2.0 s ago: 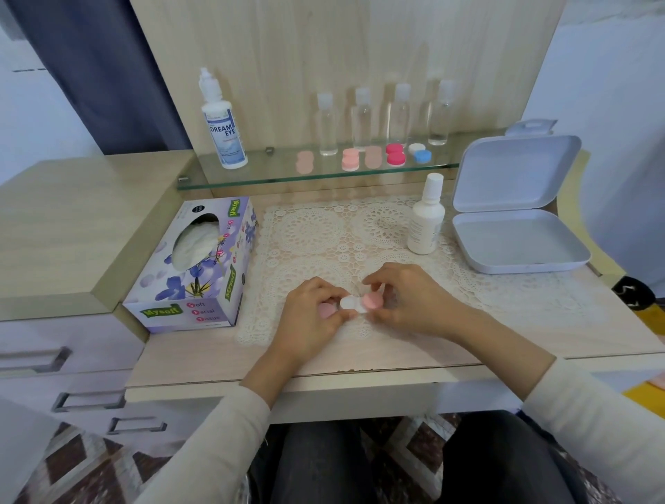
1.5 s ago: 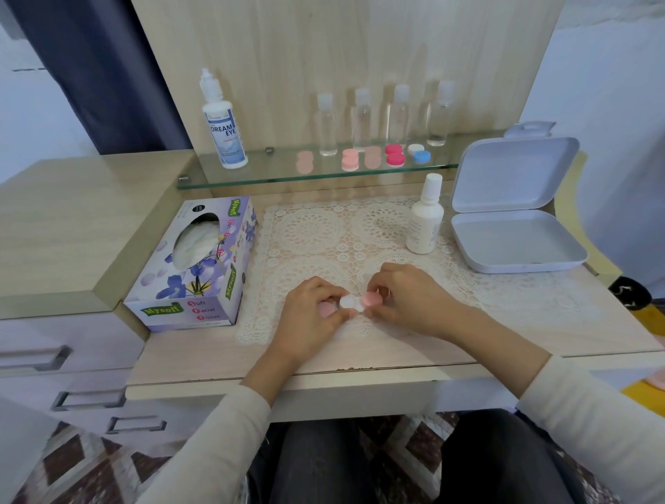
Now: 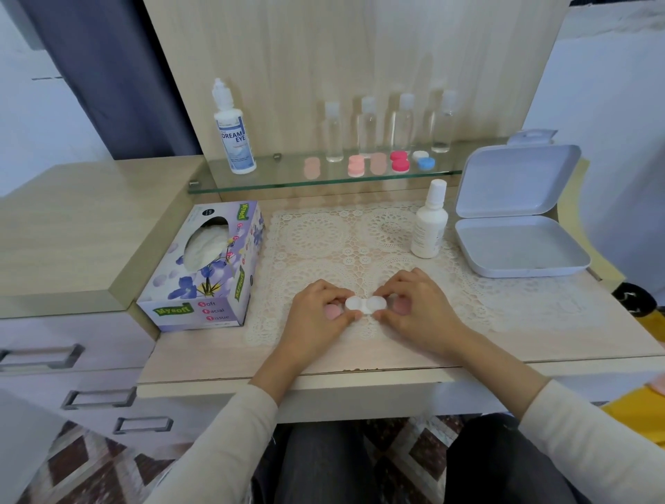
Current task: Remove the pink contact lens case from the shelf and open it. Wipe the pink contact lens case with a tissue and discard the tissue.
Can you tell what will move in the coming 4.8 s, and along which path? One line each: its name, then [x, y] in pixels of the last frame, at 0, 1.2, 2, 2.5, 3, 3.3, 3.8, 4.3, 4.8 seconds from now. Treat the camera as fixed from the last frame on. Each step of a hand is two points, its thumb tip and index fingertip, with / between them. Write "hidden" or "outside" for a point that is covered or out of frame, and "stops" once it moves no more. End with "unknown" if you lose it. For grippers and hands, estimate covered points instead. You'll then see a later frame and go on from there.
white contact lens case base: [366, 303] [539, 249] [491, 252] [457, 254] [368, 301] stops
white tissue: [206, 245] [206, 245] [206, 245] [206, 245] [206, 245] [206, 245] [206, 245] [216, 237] [216, 238]
left hand: [361, 311]/[357, 291] [434, 296]/[425, 277] [432, 294]/[424, 276] [394, 279]/[392, 266] [360, 326]/[342, 288] [349, 308]/[338, 279] [211, 236]/[212, 229] [218, 250]/[223, 234] [199, 245]/[209, 252]
right hand: [371, 309]/[369, 298] [530, 253]/[518, 235] [534, 250]/[511, 235] [457, 257]/[458, 242] [372, 299]/[369, 289] [368, 291]/[371, 278] [311, 269]/[308, 249] [305, 278]/[304, 252] [306, 278]/[304, 253]

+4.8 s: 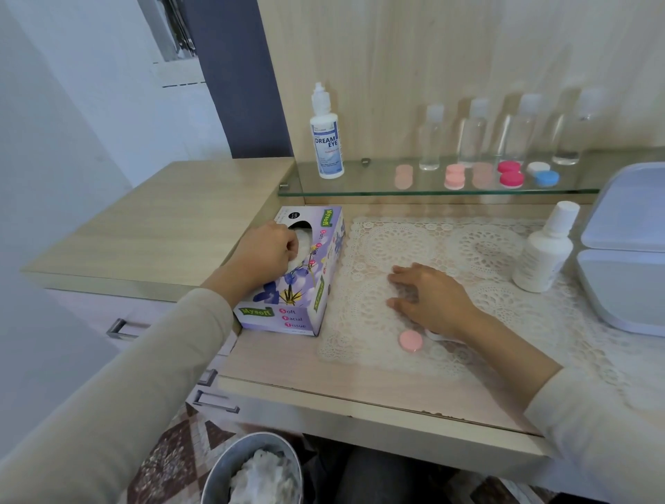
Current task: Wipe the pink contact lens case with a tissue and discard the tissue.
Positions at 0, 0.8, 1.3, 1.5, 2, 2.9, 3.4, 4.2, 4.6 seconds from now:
white tissue: [300, 245] [290, 246] [376, 265] [397, 297] [444, 371] [424, 323] [431, 323] [423, 318] [415, 320]
left hand: [284, 248]/[291, 257] [284, 213]/[284, 217] [376, 226]/[376, 228] [417, 262]/[416, 254] [433, 322]/[425, 293] [391, 275]/[408, 271] [386, 286]/[404, 272] [396, 277]/[406, 287] [403, 299]/[406, 293]
right hand: [385, 295]/[385, 267] [385, 294]/[386, 270] [394, 253]/[412, 198] [423, 270]/[425, 267] [460, 279]/[464, 281] [434, 288]/[438, 303] [433, 299]/[446, 299] [457, 314]/[433, 301] [463, 322]/[453, 303]

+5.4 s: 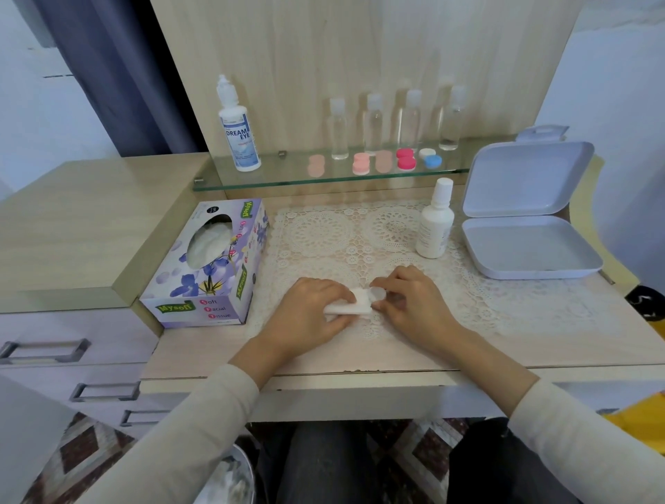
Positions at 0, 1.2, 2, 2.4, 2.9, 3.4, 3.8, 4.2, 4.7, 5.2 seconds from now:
white contact lens case base: [370, 296] [372, 296] [373, 295] [372, 293] [376, 294] [375, 296] [372, 297] [369, 295] [396, 295] [364, 285]
white tissue: [349, 302] [350, 309] [350, 304] [347, 301] [352, 301] [351, 302] [352, 303] [336, 275] [363, 285] [414, 265]
left hand: [360, 315]/[352, 304] [364, 315]/[352, 301] [347, 303]/[351, 299] [344, 298]/[344, 292] [350, 305]/[352, 296] [346, 303]/[349, 297] [340, 302]/[345, 296] [335, 269]/[334, 272] [357, 279]/[364, 277] [352, 287]/[352, 264]
right hand: [374, 302]/[366, 289] [378, 303]/[372, 301] [372, 304]/[367, 292] [371, 303]/[367, 290] [370, 301]/[371, 299] [368, 305]/[369, 300] [366, 306]/[367, 301] [371, 301]/[370, 294] [370, 289]/[368, 278] [401, 267]/[411, 268]

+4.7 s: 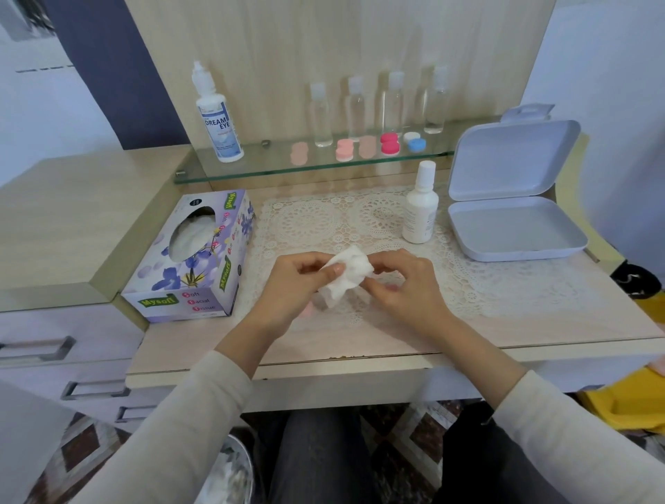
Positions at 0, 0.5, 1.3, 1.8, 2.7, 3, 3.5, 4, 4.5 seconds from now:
white contact lens case base: [372, 277] [340, 269] [342, 286] [340, 285] [340, 285] [341, 288] [341, 271] [352, 258] [372, 243]
white tissue: [347, 271] [396, 250] [360, 286] [361, 286] [361, 287] [366, 293] [375, 276] [359, 280] [347, 287]
left hand: [341, 265]/[348, 263] [336, 274]/[335, 251] [344, 290]/[339, 275] [342, 290]/[337, 274] [344, 292]/[338, 275] [346, 293]/[339, 275] [333, 269]/[332, 261] [345, 267]/[340, 251] [340, 275]/[340, 275]
right hand: [353, 275]/[352, 265] [384, 252]/[393, 252] [361, 293]/[361, 285] [361, 297]/[360, 285] [364, 295]/[356, 284] [356, 300]/[362, 294] [394, 259]/[376, 238] [358, 262]/[363, 261] [379, 250]/[378, 246]

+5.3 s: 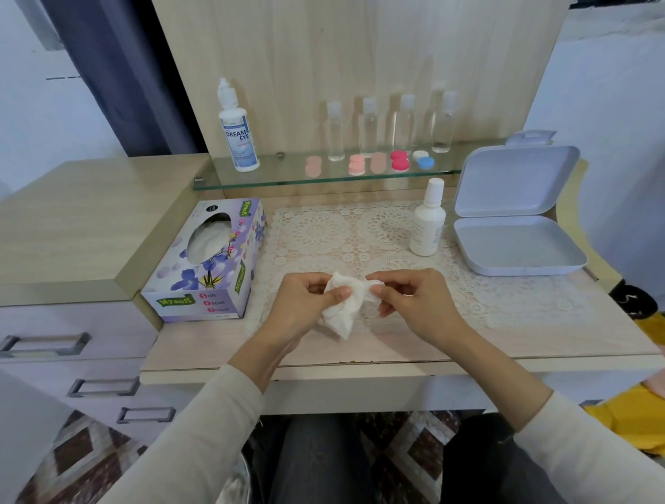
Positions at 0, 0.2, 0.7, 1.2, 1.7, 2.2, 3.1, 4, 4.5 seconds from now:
white contact lens case base: [369, 289] [371, 289] [366, 291] [367, 287] [362, 273] [342, 278] [350, 291] [352, 292] [363, 280]
white tissue: [344, 302] [348, 306] [339, 302] [341, 300] [347, 297] [385, 288] [379, 300] [388, 305] [393, 299]
left hand: [351, 290]/[350, 285] [358, 293]/[350, 289] [344, 286]/[345, 293] [347, 286]/[346, 287] [353, 286]/[352, 264] [336, 283]/[335, 264] [350, 292]/[358, 280] [351, 292]/[355, 281] [352, 284]/[354, 270]
right hand: [375, 286]/[365, 275] [375, 285]/[363, 273] [373, 284]/[357, 277] [370, 281]/[357, 273] [356, 289]/[360, 260] [376, 284]/[384, 279] [368, 292]/[369, 278] [375, 297]/[371, 281] [382, 290]/[380, 269]

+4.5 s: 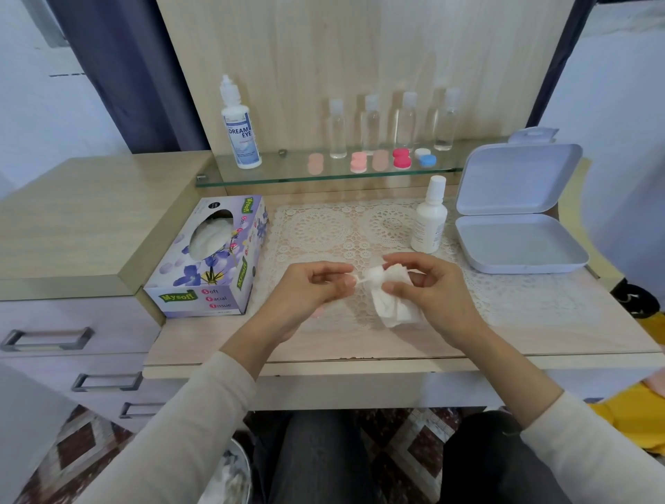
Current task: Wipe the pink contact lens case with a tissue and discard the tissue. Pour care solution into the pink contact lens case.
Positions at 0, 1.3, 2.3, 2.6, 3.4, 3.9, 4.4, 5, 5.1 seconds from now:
white contact lens case base: [364, 276] [359, 291] stops
white tissue: [394, 296] [242, 347] [189, 501] outside outside hidden hidden hidden hidden
left hand: [354, 281]/[356, 267] [187, 376]/[193, 360] outside outside [132, 420]/[145, 410] [288, 305]/[293, 291] [341, 309]/[325, 274] stops
right hand: [383, 287]/[381, 266] [246, 339]/[235, 347] [170, 482]/[187, 481] [162, 491]/[182, 474] [137, 395]/[135, 383] [327, 286]/[322, 281] [433, 241]/[444, 237] [417, 228]/[437, 213] [418, 230]/[436, 213]

